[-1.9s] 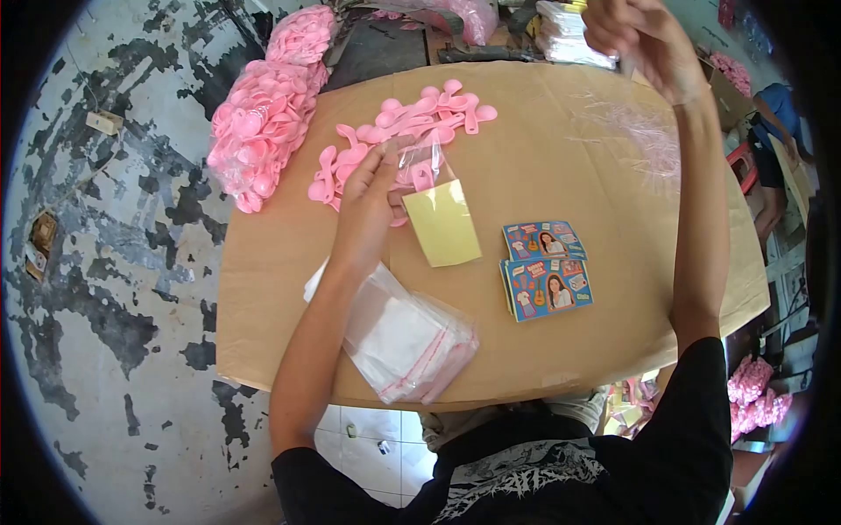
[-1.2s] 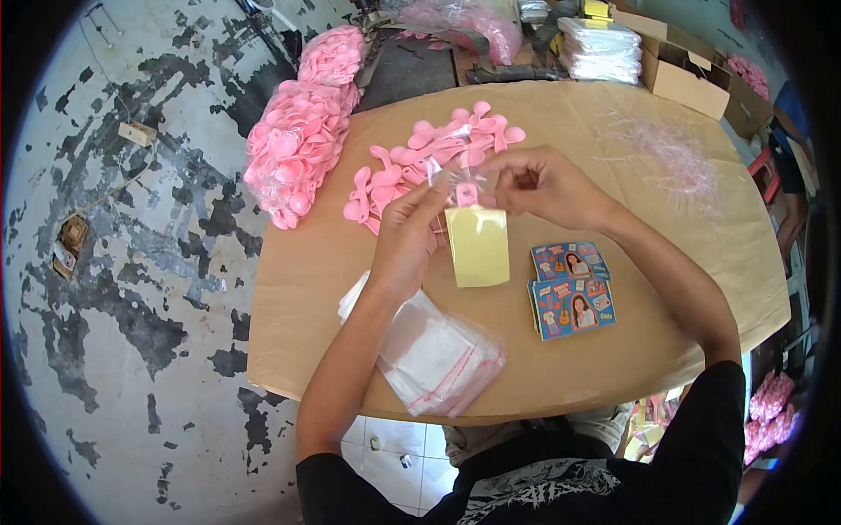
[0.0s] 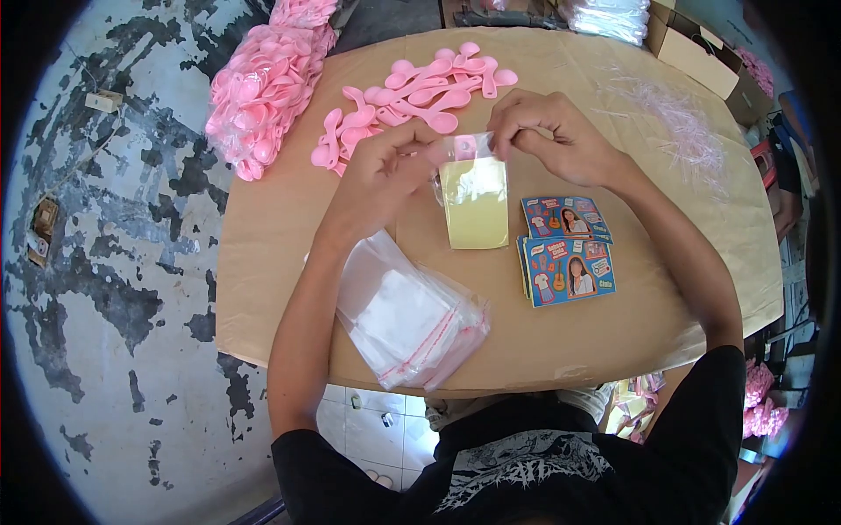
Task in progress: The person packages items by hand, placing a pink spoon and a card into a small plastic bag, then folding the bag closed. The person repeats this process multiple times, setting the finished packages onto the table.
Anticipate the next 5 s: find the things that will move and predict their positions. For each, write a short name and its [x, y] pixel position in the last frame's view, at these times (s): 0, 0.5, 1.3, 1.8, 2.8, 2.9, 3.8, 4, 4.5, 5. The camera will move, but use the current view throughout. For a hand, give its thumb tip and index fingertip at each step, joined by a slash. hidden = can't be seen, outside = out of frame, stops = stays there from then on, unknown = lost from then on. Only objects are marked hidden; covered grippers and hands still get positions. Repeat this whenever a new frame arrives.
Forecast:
clear bag packed with card and pink spoon: [473, 192] [636, 243] hidden hidden hidden hidden hidden hidden hidden hidden
small clear plastic bag: hidden hidden [425, 266] [439, 175] [406, 111] [393, 107] [297, 124] [299, 118] [312, 119] [311, 111]
blue picture card with yellow back: [565, 218] [565, 218] [565, 218] [565, 218] [463, 120] [460, 116] [267, 139] [267, 129] [282, 126] [274, 125]
pink plastic spoon: hidden hidden hidden hidden hidden hidden hidden hidden [477, 72] [456, 65]
left hand: [443, 159]/[442, 150] [341, 195]/[344, 147] [381, 357]/[382, 343] [396, 165]/[416, 129] [418, 109]/[433, 93] [398, 105]/[419, 92] [309, 114]/[295, 71] [298, 95]/[285, 76] [311, 99]/[299, 78] [294, 100]/[283, 77]
right hand: [515, 140]/[499, 143] [642, 226]/[608, 178] [427, 253]/[447, 246] [582, 222]/[572, 198] [487, 138]/[480, 140] [483, 140]/[477, 138] [431, 85]/[433, 100] [455, 89]/[445, 83] [492, 78]/[490, 71] [462, 77]/[450, 81]

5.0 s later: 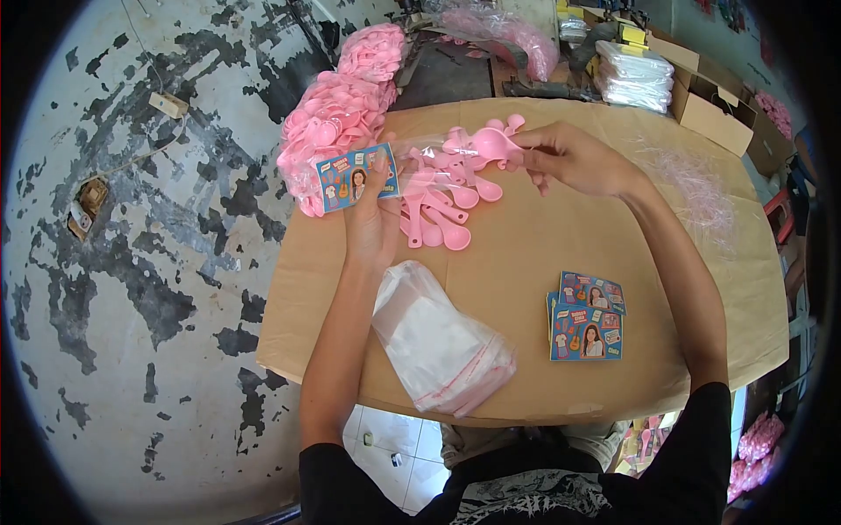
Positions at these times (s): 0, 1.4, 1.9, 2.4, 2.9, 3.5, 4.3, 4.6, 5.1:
small clear plastic bag: [392, 172] [468, 117] [494, 201] [499, 245] [492, 267] [496, 259] [500, 236] stops
blue picture card with yellow back: [357, 177] [445, 127] [491, 225] [499, 275] [488, 294] [493, 286] [501, 260] stops
pink plastic spoon: [510, 148] [518, 109] [491, 194] [512, 235] [503, 256] [508, 247] [508, 217] stops
left hand: [381, 161]/[369, 137] [398, 162]/[416, 143] [512, 237]/[502, 189] [478, 199]/[491, 179] [487, 218]/[499, 203] [491, 205]/[503, 190] [479, 197]/[503, 198] stops
right hand: [514, 161]/[504, 160] [533, 113]/[533, 110] [504, 140]/[494, 137] [502, 171]/[496, 148] [494, 205]/[490, 195] [522, 154]/[532, 148] [557, 204]/[550, 197] [634, 186]/[621, 181] [638, 173]/[635, 167]

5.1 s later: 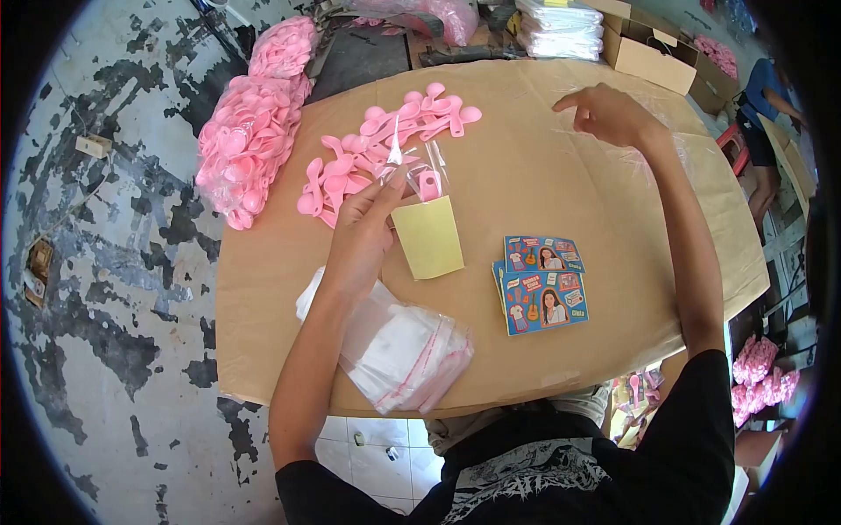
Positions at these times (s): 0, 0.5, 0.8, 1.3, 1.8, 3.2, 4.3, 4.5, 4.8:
small clear plastic bag: [423, 214] [434, 229] [440, 231] [449, 227] [448, 237] hidden hidden hidden hidden
blue picture card with yellow back: [428, 238] [439, 244] [442, 242] [450, 236] [447, 248] hidden hidden hidden hidden
pink plastic spoon: [430, 190] [433, 191] [437, 194] [450, 190] [451, 199] hidden hidden hidden hidden
small clear plastic bag: hidden hidden hidden hidden hidden [394, 314] [407, 176] [395, 171] [385, 173]
blue picture card with yellow back: hidden hidden hidden hidden hidden hidden [534, 242] [501, 177] [472, 180]
left hand: [396, 178]/[419, 169] [397, 173]/[420, 155] [402, 178]/[429, 164] [420, 196]/[433, 177] [418, 206]/[419, 208] [379, 381]/[386, 365] [393, 157]/[406, 148] [389, 160]/[397, 147] [382, 160]/[386, 144]
right hand: [574, 120]/[569, 114] [443, 198]/[432, 181] [449, 193]/[435, 183] [478, 184]/[452, 177] [490, 195]/[470, 202] [410, 302]/[428, 294] [557, 257]/[541, 237] [514, 187]/[506, 184] [484, 193]/[475, 191]

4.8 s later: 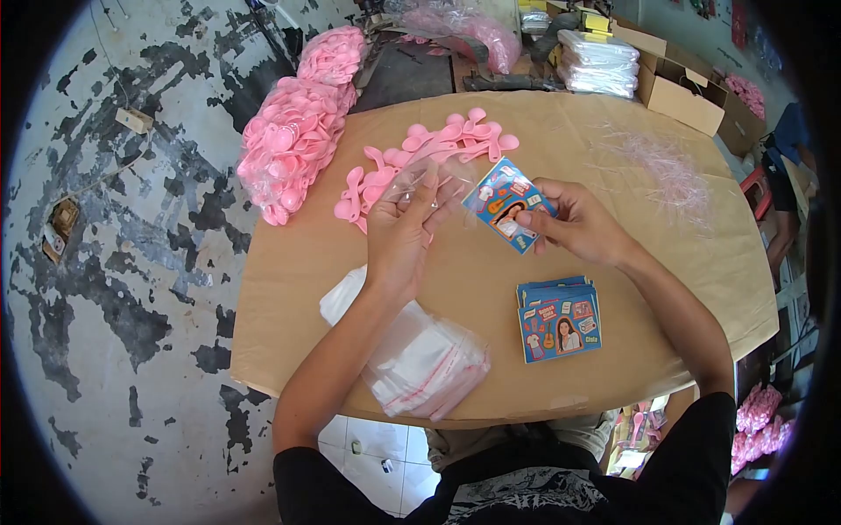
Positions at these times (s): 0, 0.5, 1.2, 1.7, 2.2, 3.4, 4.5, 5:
small clear plastic bag: [428, 189] [419, 186] [456, 197] [462, 187] [485, 208] [350, 164] [361, 163] [418, 122]
blue picture card with yellow back: [509, 205] [509, 210] [497, 209] [499, 191] [476, 206] [323, 174] [337, 181] [400, 144]
pink plastic spoon: hidden hidden hidden hidden hidden [499, 148] [404, 144] [469, 81]
left hand: [428, 176]/[432, 162] [421, 173]/[427, 155] [447, 186]/[459, 172] [437, 179]/[453, 162] [469, 195]/[473, 178] [363, 153]/[348, 133] [359, 156]/[353, 137] [351, 155]/[375, 145]
right hand: [519, 218]/[510, 215] [518, 224]/[504, 222] [507, 226]/[499, 228] [526, 206]/[514, 212] [516, 215]/[512, 228] [510, 127]/[515, 127] [405, 155]/[415, 134] [488, 55]/[487, 60]

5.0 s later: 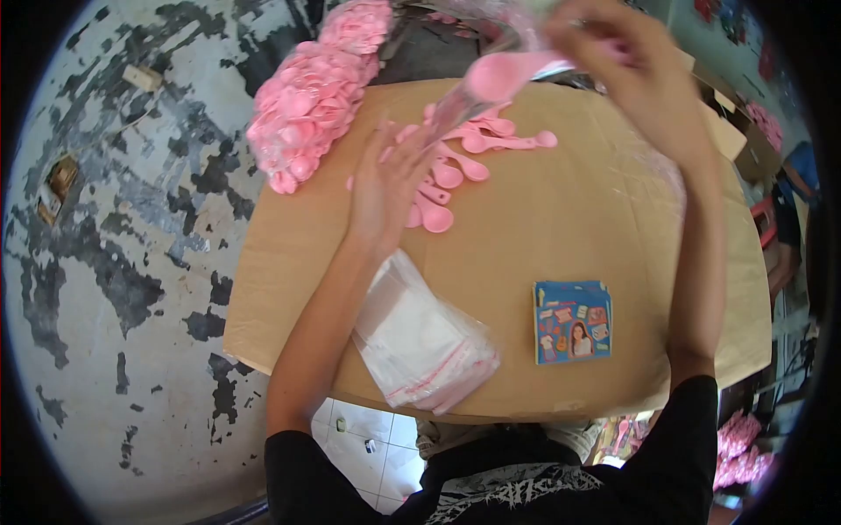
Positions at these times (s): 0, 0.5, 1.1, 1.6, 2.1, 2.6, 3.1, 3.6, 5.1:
small clear plastic bag: [467, 100] [474, 191] [482, 221] [485, 244] [484, 209] [500, 211] [503, 228] [512, 231] hidden
blue picture card with yellow back: [444, 121] [485, 220] [480, 248] [480, 268] [489, 231] [499, 236] [500, 246] [509, 242] hidden
pink plastic spoon: [528, 66] [462, 183] [472, 198] [480, 215] [469, 183] [492, 186] [496, 200] [506, 197] hidden
left hand: [379, 126]/[404, 118] [513, 205]/[506, 170] [454, 158]/[473, 153] [469, 188]/[482, 165] [447, 153]/[469, 139] [476, 162]/[497, 155] [487, 180]/[502, 171] [485, 196]/[500, 191] [398, 368]/[413, 345]
right hand: [554, 43]/[551, 48] [466, 99]/[470, 97] [478, 133]/[476, 124] [488, 162]/[497, 155] [624, 55]/[612, 52] [579, 157]/[566, 141] [522, 196]/[511, 190] [553, 209]/[537, 202] [540, 318]/[543, 291]

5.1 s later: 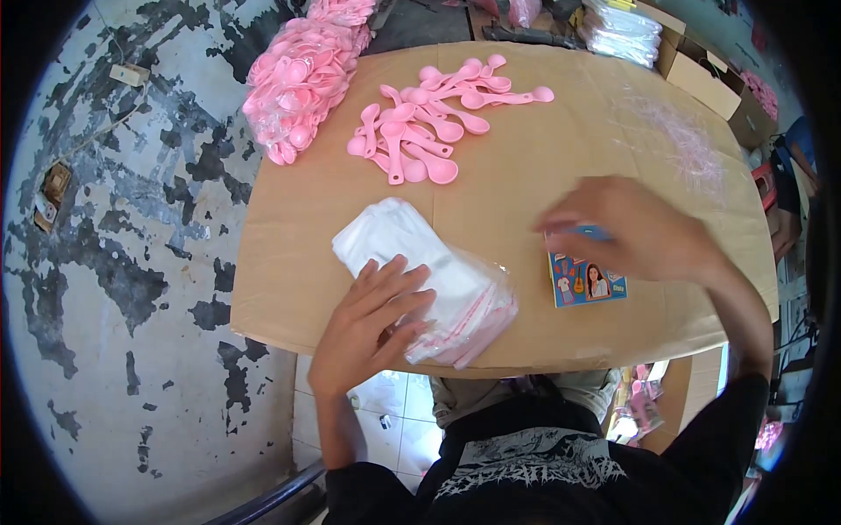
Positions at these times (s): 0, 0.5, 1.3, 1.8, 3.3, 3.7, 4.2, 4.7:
small clear plastic bag: hidden [493, 209] [487, 99] [474, 116] [397, 86] [376, 86] [387, 80] [442, 89]
blue picture card with yellow back: hidden hidden [583, 152] [514, 125] [356, 92] [341, 94] [352, 87] [399, 105]
pink plastic spoon: [497, 98] [497, 98] hidden hidden hidden [510, 78] [478, 72] [471, 80]
left hand: [414, 321]/[429, 295] [420, 328]/[426, 302] [492, 94]/[496, 86] [488, 106]/[493, 91] [405, 74]/[384, 54] [371, 72]/[353, 58] [386, 68]/[364, 46] [441, 90]/[427, 68]
right hand: [558, 252]/[556, 227] [500, 191]/[504, 197] [592, 154]/[575, 153] [524, 135]/[518, 140] [503, 103]/[500, 90] [525, 83]/[509, 79] [511, 50]/[490, 73] [501, 72]/[493, 72]

